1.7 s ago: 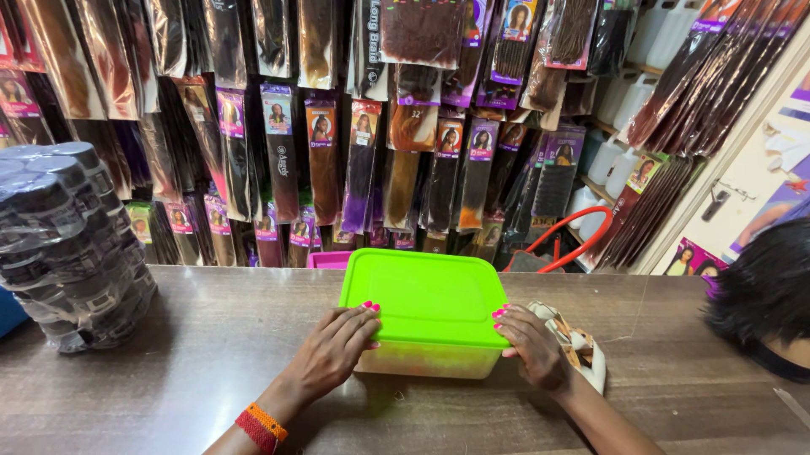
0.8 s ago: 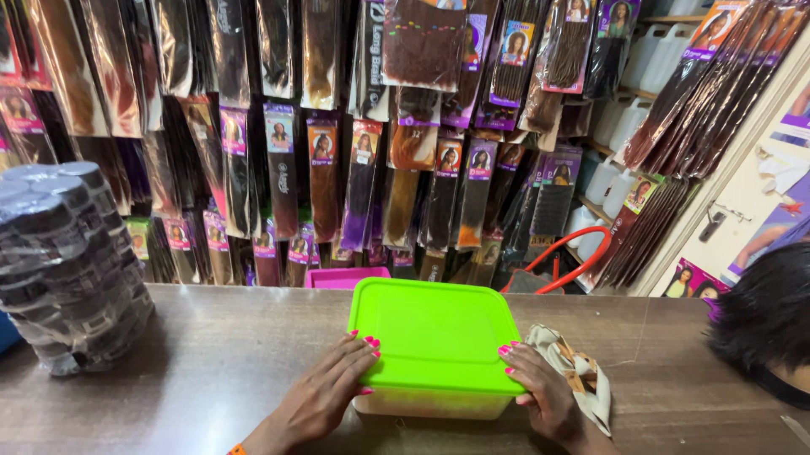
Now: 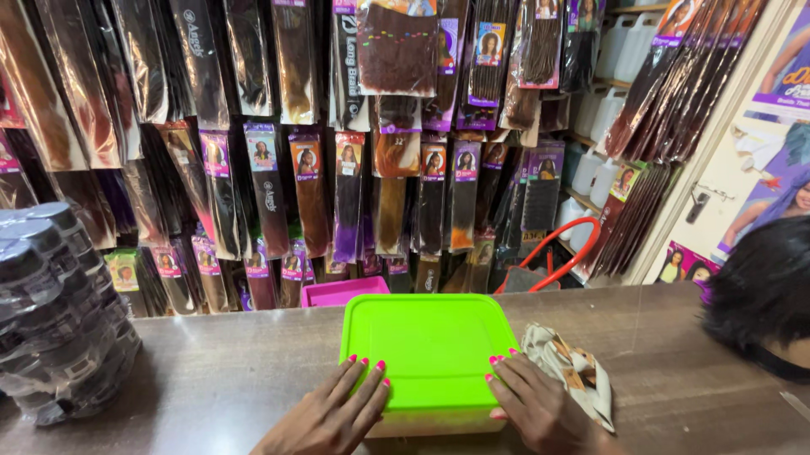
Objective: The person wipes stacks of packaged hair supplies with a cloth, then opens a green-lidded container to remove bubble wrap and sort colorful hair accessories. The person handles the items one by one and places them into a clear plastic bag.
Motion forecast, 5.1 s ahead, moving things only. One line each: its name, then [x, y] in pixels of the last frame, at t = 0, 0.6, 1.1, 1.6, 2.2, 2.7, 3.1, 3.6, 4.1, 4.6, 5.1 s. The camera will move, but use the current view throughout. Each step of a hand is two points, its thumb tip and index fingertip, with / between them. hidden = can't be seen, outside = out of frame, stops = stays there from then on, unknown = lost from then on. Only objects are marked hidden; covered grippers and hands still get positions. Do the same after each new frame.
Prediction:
green plastic lid: [429, 350] [430, 335] [425, 336] [431, 335] [427, 339] [428, 338] [417, 335] [416, 337] [411, 336] stops
clear plastic tub of beads: [432, 408] [432, 391] [425, 387] [435, 385] [433, 394] [438, 392] [415, 395] [414, 394] [414, 395] [413, 397] [405, 395]
left hand: [375, 423]/[381, 380] [381, 399]/[381, 364] [354, 401]/[367, 364] [367, 406]/[381, 374] [393, 419]/[406, 385] [396, 412]/[405, 380] [380, 399]/[385, 372] [412, 439]/[413, 401] [399, 413]/[400, 393] [383, 407]/[386, 398] [434, 413]/[431, 398]
right hand: [491, 411]/[493, 377] [488, 390]/[495, 365] [491, 381]/[487, 355] [426, 417]/[416, 394] [442, 452]/[428, 439] outside/[371, 445] [408, 424]/[405, 400] [435, 385]/[436, 362] [450, 383]/[458, 362] [458, 396]/[469, 359] [451, 389]/[465, 363]

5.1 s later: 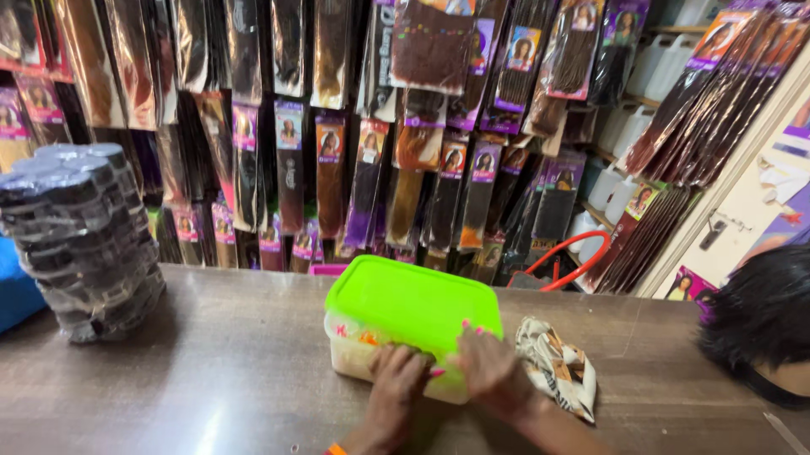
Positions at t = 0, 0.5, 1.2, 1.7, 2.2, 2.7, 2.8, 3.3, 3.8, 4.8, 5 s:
green plastic lid: [415, 305] [406, 272] [576, 341] [587, 355] stops
clear plastic tub of beads: [408, 353] [410, 339] [410, 323] [410, 331] stops
left hand: [432, 375]/[431, 361] [434, 372]/[431, 364] [440, 362]/[437, 347] [375, 328]/[387, 280] [379, 343]/[396, 309] [379, 313]/[389, 283] [381, 313]/[387, 285] [338, 283]/[362, 257] [228, 305]/[283, 256] outside outside
right hand: [451, 355]/[466, 333] [463, 276]/[479, 270] [636, 336]/[625, 345] [463, 341]/[461, 298] [433, 349]/[408, 312] [455, 322]/[442, 299] [445, 322]/[436, 297] [436, 327]/[452, 267] [389, 342]/[406, 258] outside/[118, 251] outside/[19, 252]

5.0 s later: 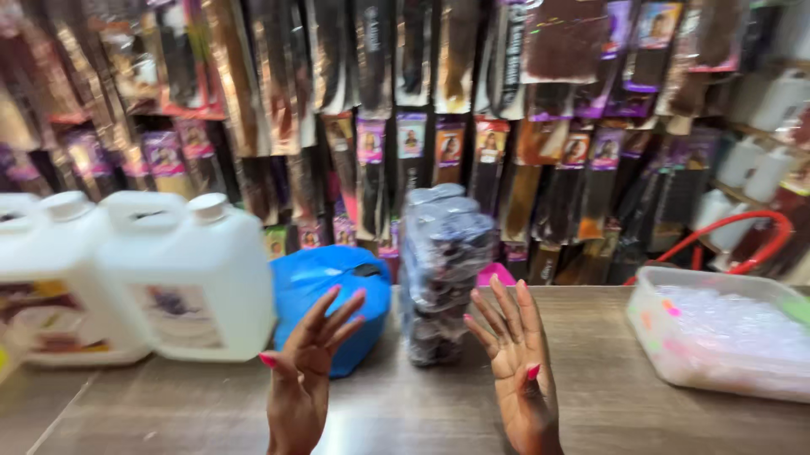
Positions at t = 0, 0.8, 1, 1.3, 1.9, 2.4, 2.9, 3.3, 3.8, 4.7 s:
left hand: [267, 355]/[335, 289] [25, 340]/[6, 278] [43, 277]/outside [50, 293]/outside outside outside outside outside outside outside
right hand: [533, 368]/[521, 280] [74, 354]/[125, 275] [77, 291]/[101, 235] [77, 279]/[109, 232] outside/[16, 316] outside outside outside outside outside

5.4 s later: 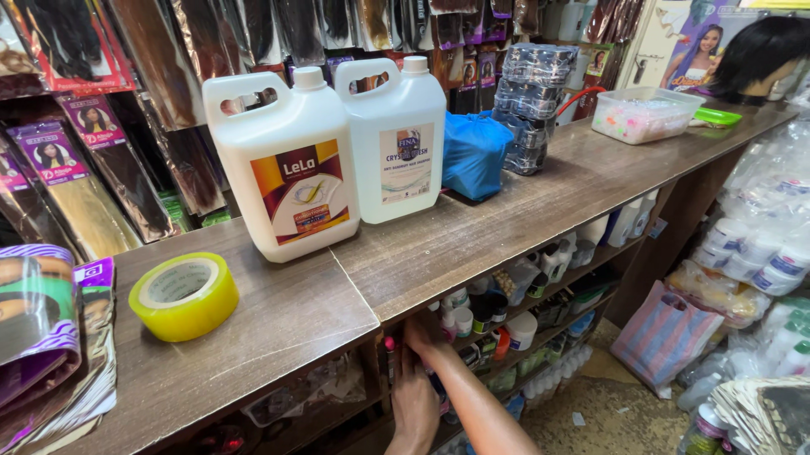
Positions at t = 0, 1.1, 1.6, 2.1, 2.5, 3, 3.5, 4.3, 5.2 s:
small dark cardboard box: hidden [460, 299] [383, 230] [371, 221] [373, 205] stops
bunch of clear plastic bags: hidden hidden [399, 168] [400, 147] [402, 125] [352, 141] [358, 123] [319, 113] [352, 126]
left hand: [421, 381]/[414, 352] [471, 353]/[413, 303] [397, 253]/[353, 203] [386, 244]/[335, 203] [388, 150]/[329, 106] [343, 127]/[338, 120] [348, 115]/[334, 98] [324, 112]/[332, 136] [352, 128]/[348, 123]
right hand: [407, 314]/[403, 301] [485, 292]/[494, 277] [426, 176]/[429, 169] [439, 125]/[436, 126] [438, 98]/[435, 97] [384, 171]/[390, 158] [401, 100]/[404, 95] [379, 217]/[370, 217] [387, 115]/[386, 105]

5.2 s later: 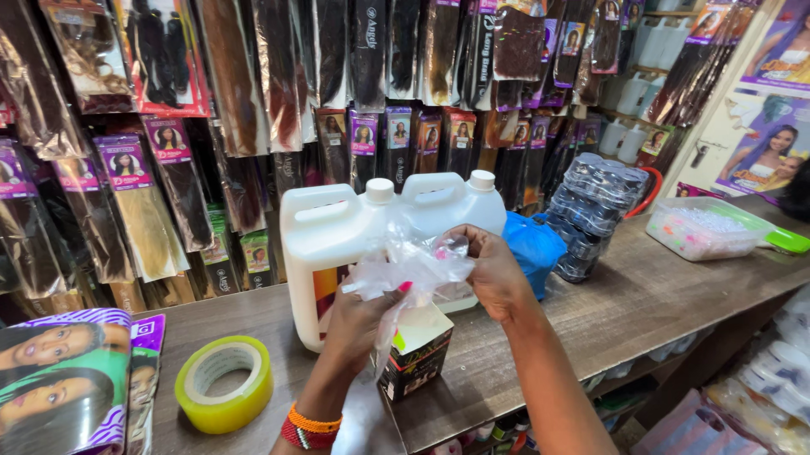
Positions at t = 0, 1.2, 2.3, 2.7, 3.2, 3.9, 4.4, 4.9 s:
bunch of clear plastic bags: [405, 272] [721, 246] [666, 213] [655, 226] stops
single clear plastic bag: hidden hidden hidden hidden hidden hidden [679, 181] [692, 171]
left hand: [406, 286]/[402, 274] [695, 236]/[702, 237] [652, 206]/[644, 209] [637, 218]/[609, 215] [644, 224]/[633, 225] [642, 225]/[624, 225] [692, 180]/[682, 180] [700, 174]/[691, 178]
right hand: [441, 257]/[441, 244] [754, 253]/[759, 245] [662, 236]/[658, 228] [652, 237]/[643, 232] [652, 239]/[641, 234] [657, 206]/[652, 198] [682, 170]/[692, 171] [700, 182]/[697, 182]

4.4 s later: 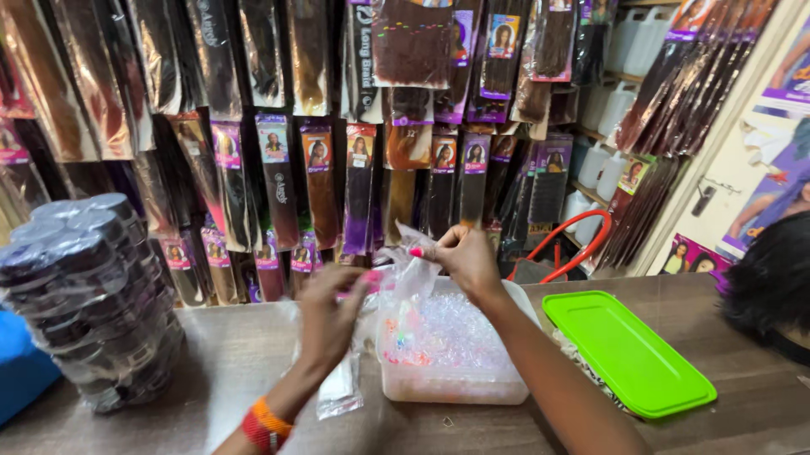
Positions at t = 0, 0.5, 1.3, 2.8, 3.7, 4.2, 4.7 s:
single clear plastic bag: [405, 272] [423, 259] [436, 267] [447, 282] [434, 306] [441, 305] [447, 301]
left hand: [367, 278]/[363, 274] [432, 266]/[424, 270] [407, 253]/[416, 256] [445, 266]/[438, 268] [420, 293]/[403, 272] [428, 291]/[420, 282] [429, 287]/[430, 285]
right hand: [418, 253]/[439, 258] [430, 282]/[431, 280] [472, 261]/[467, 257] [464, 300]/[463, 277] [467, 366]/[481, 306] [468, 349]/[469, 327] [457, 283]/[449, 287]

